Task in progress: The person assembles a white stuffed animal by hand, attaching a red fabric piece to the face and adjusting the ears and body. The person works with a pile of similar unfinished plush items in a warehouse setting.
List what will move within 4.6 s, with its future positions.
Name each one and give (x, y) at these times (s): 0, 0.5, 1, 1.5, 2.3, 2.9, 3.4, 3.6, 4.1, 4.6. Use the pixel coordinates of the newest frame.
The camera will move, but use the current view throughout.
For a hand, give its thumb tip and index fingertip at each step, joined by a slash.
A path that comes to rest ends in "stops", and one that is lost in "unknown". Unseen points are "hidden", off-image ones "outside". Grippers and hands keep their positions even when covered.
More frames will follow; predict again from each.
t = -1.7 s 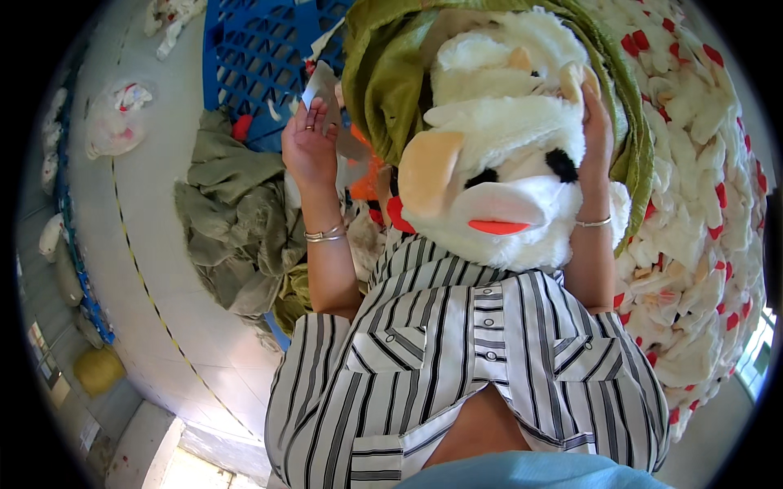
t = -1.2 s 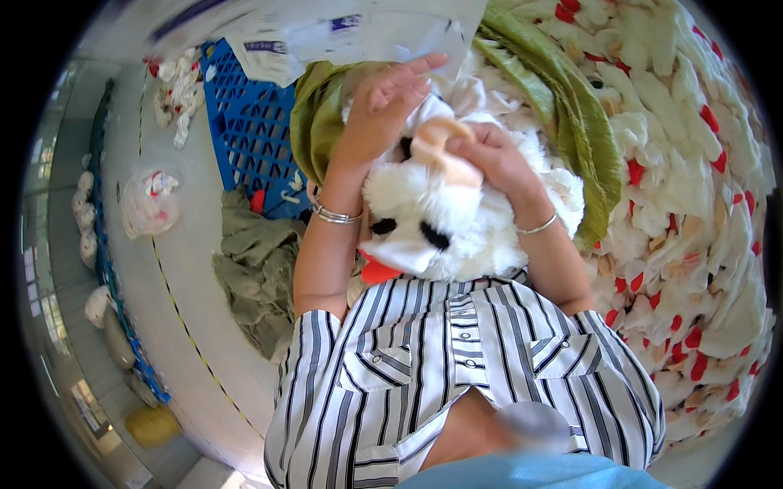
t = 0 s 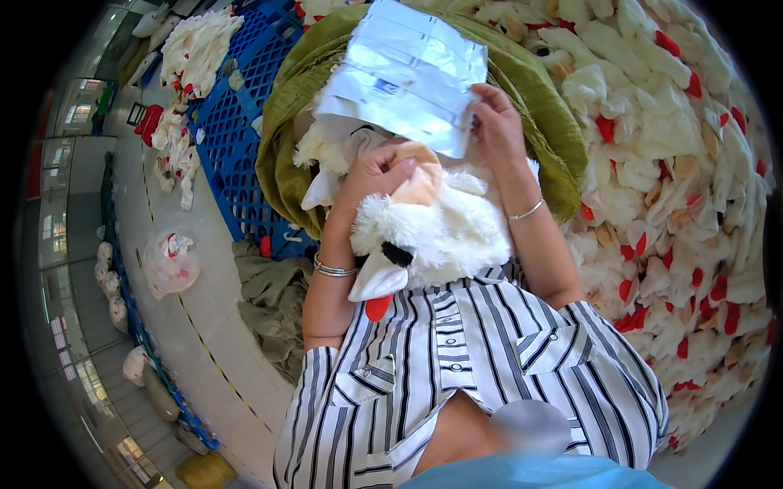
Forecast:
white label backing sheet: (406, 76) (441, 81) (434, 86) (420, 92) (429, 77) (438, 76) (430, 70) (422, 70) (415, 88) (403, 94)
small white and blue label: (389, 87) (418, 93) (401, 94) (400, 101) (401, 105) (402, 109) hidden hidden hidden hidden
left hand: (411, 162)/(418, 160) (393, 144)/(404, 134) (407, 147)/(412, 142) (381, 132)/(377, 124) (379, 119)/(394, 120) (367, 115)/(389, 119) (368, 113)/(384, 110) (376, 114)/(387, 110) (374, 118)/(383, 115) (362, 118)/(376, 132)
right hand: (472, 104)/(473, 89) (503, 100)/(501, 84) (500, 117)/(502, 94) (431, 96)/(429, 79) (394, 119)/(377, 109) (392, 122)/(378, 110) (387, 108)/(384, 104) (383, 109)/(381, 104) (378, 107)/(382, 109) (375, 96)/(375, 101)

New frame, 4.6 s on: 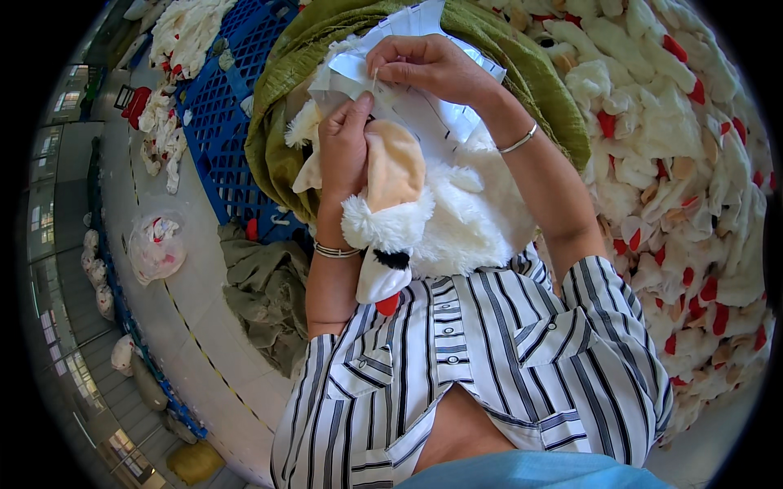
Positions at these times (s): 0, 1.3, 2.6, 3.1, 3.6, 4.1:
white unstuffed plush animal with red tongue: (428, 225) (419, 225) (412, 228) (408, 232) (403, 237) (400, 220)
white label backing sheet: (410, 73) (371, 73) (393, 62) (376, 56) (360, 45) (358, 69)
small white and blue label: hidden (404, 29) hidden (380, 106) (387, 100) (418, 28)
left hand: (364, 96)/(378, 111) (333, 105)/(350, 115) (373, 117)/(378, 110) (373, 111)/(369, 104) (366, 103)/(352, 98) (340, 109)/(330, 123)
right hand: (380, 73)/(379, 78) (422, 7)/(410, 6) (358, 110)/(362, 110) (355, 113)/(358, 110) (365, 100)/(363, 91) (436, 35)/(438, 36)

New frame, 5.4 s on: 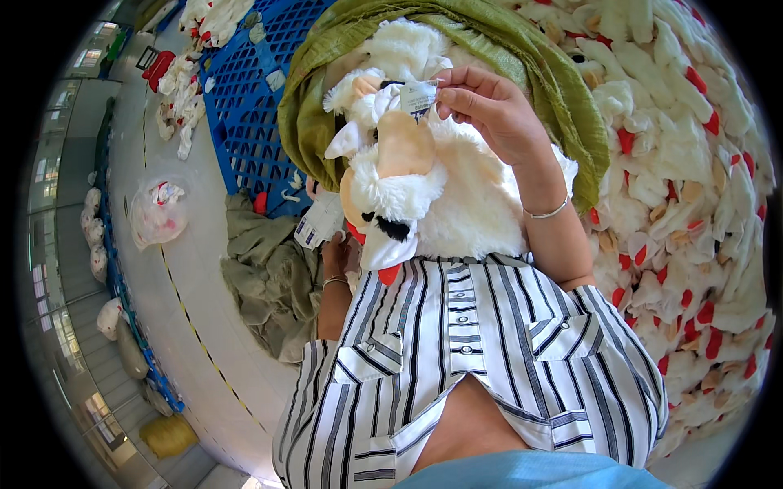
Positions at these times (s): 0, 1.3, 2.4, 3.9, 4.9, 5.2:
white label backing sheet: (321, 221) (330, 231) (271, 159) (305, 139) (324, 245) (324, 245)
small white and blue label: (417, 99) (410, 147) (434, 146) (397, 168) stops
left hand: (340, 232)/(341, 233) (356, 243)/(358, 245) (297, 201)/(280, 190) (289, 194)/(289, 173) (279, 194)/(282, 191) (285, 138)/(287, 139)
right hand: (446, 96)/(435, 87) (409, 146)/(391, 109) (417, 126)/(415, 116) (340, 130)/(347, 129) (366, 112)/(364, 117) (376, 105)/(376, 113)

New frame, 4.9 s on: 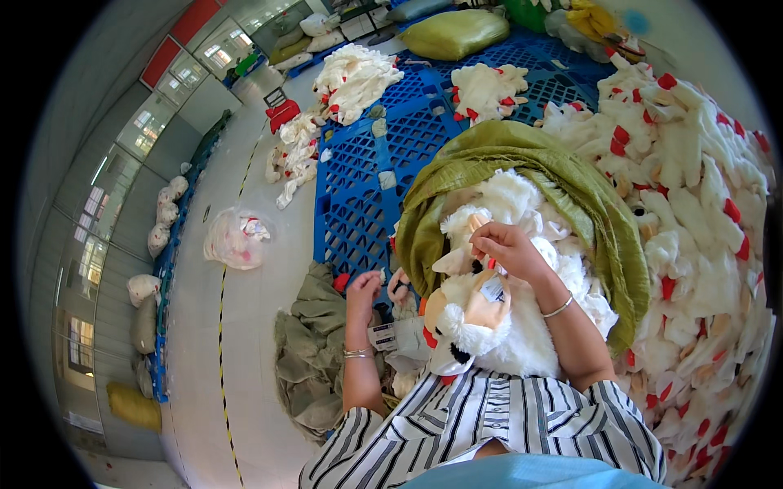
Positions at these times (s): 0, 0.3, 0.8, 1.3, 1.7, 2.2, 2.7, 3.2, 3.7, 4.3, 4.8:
left hand: (378, 278)/(381, 276) (414, 238)/(415, 240) (482, 255)/(474, 250) (481, 253)/(471, 249) (487, 258)/(476, 253) (486, 264)/(477, 260) (473, 264)/(461, 262) (470, 265)/(457, 265) (462, 265)/(452, 267) (465, 266)/(455, 267) (493, 243)/(486, 241)
right hand: (478, 242)/(474, 244) (487, 238)/(484, 244) (497, 245)/(490, 243) (496, 264)/(500, 252) (500, 260)/(499, 255) (504, 251)/(499, 254) (519, 240)/(518, 236) (510, 250)/(510, 245) (512, 249)/(513, 241) (513, 247)/(513, 241) (511, 251)/(510, 233)

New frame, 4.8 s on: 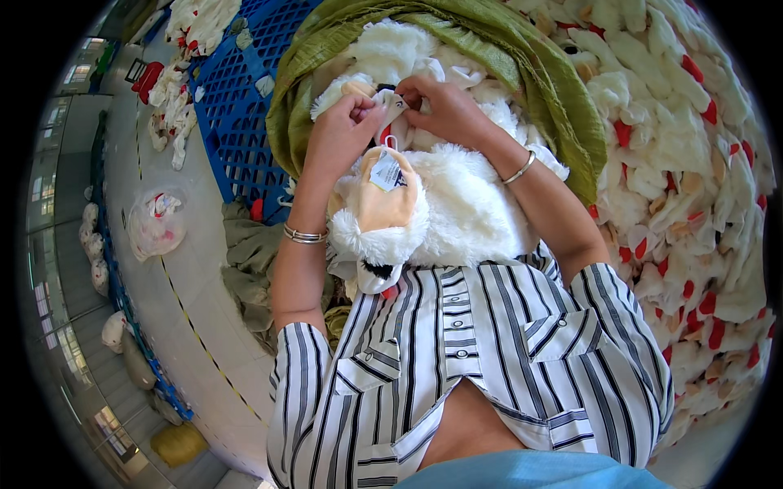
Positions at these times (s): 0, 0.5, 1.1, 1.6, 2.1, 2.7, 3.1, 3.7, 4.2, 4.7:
white unstuffed plush animal with red tongue: (428, 215) (428, 215) (428, 215) (428, 215) (428, 223) (423, 238) stops
small white and blue label: (387, 172) (387, 172) (387, 172) (387, 172) (386, 184) (384, 196) (383, 186) (389, 188) (389, 186) (383, 196)
left hand: (382, 112)/(375, 112) (388, 110)/(389, 113) (388, 112)/(388, 113) (387, 111)/(389, 113) (369, 172)/(380, 178) (370, 167)/(385, 167) (367, 165)/(381, 167) (368, 166)/(385, 167) (368, 165)/(381, 159) (379, 158)/(382, 169)
right hand: (410, 114)/(404, 93) (409, 120)/(407, 103) (414, 115)/(413, 105) (424, 102)/(422, 101) (430, 136)/(431, 130) (403, 182)/(397, 176) (416, 181)/(410, 171) (407, 159)/(399, 165) (397, 161)/(387, 180) (387, 179)/(376, 182)

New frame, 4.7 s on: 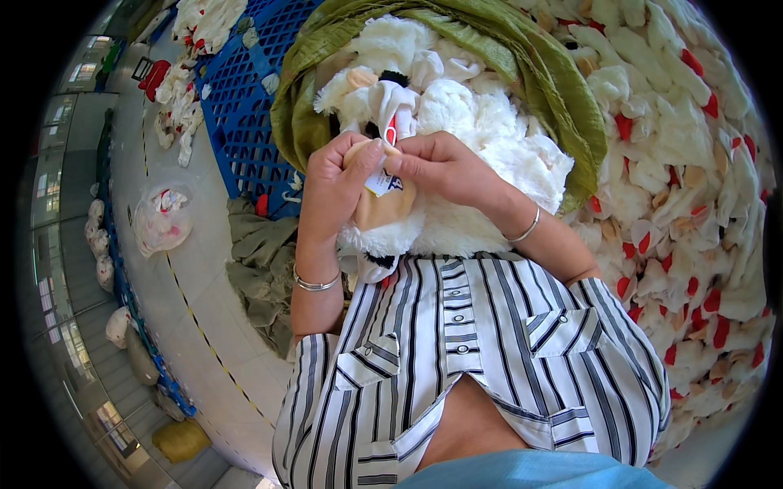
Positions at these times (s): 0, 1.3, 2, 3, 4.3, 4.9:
white unstuffed plush animal with red tongue: (422, 216) (416, 216) (412, 172) (385, 169) (234, 23) outside
small white and blue label: (382, 178) (385, 144) (398, 40) hidden hidden hidden
left hand: (380, 146)/(383, 157) (375, 117)/(389, 136) (346, 119)/(348, 106) (388, 181)/(368, 129) (229, 12)/(227, 11) (347, 69)/(360, 72)
right hand: (387, 166)/(377, 170) (384, 153)/(382, 165) (442, 28)/(433, 34) (354, 143)/(365, 170) (422, 101)/(427, 118) (462, 78)/(456, 102)

